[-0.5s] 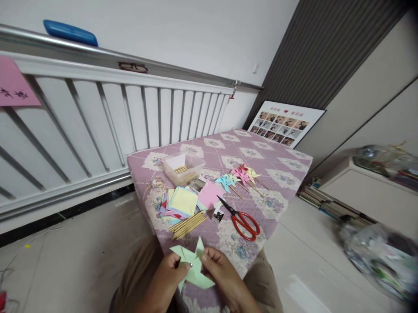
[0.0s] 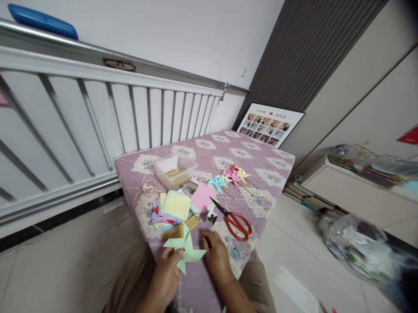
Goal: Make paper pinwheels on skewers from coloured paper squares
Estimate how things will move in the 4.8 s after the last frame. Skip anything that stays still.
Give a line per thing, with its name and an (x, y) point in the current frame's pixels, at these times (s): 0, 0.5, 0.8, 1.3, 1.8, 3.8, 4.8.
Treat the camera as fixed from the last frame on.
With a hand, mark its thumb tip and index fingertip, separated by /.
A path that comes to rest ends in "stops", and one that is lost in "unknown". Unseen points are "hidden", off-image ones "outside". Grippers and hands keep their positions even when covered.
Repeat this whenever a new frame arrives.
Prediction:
light green paper pinwheel: (184, 250) (182, 253) (181, 253) (182, 253) (183, 253) (178, 264) (176, 280)
wooden skewer: hidden hidden hidden hidden (189, 229) (207, 296) (197, 298)
right hand: (204, 239)/(199, 237) (204, 223)/(200, 217) (202, 223)/(197, 218) (202, 229)/(196, 225) (200, 233)/(196, 235) (198, 280)/(192, 278) (197, 302)/(193, 312)

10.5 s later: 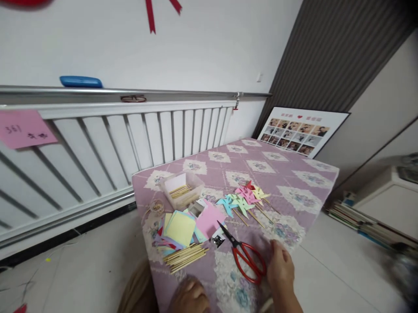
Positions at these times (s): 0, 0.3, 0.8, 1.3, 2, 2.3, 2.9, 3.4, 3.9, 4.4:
left hand: (204, 309)/(205, 311) (198, 306)/(204, 305) (198, 239)/(197, 222) (186, 235)/(186, 217) (163, 253)/(175, 227) (166, 254)/(177, 228) (165, 247)/(179, 228) (166, 241)/(176, 227) (172, 233)/(177, 228) (172, 239)/(177, 229)
right hand: (274, 241)/(270, 244) (235, 283)/(238, 274) (210, 286)/(216, 274) (209, 287)/(213, 275) (208, 290)/(210, 282) stops

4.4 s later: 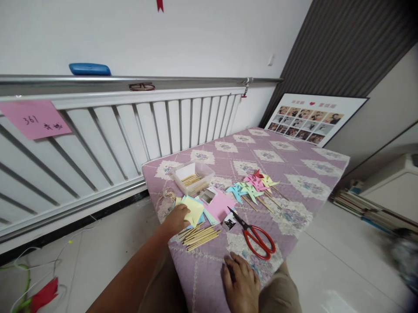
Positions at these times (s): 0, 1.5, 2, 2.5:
yellow paper square: (193, 210) (189, 205) (177, 196) (181, 214)
left hand: (188, 223)/(192, 214) (187, 202)/(186, 206) (170, 192)/(174, 193) (170, 209)/(178, 206)

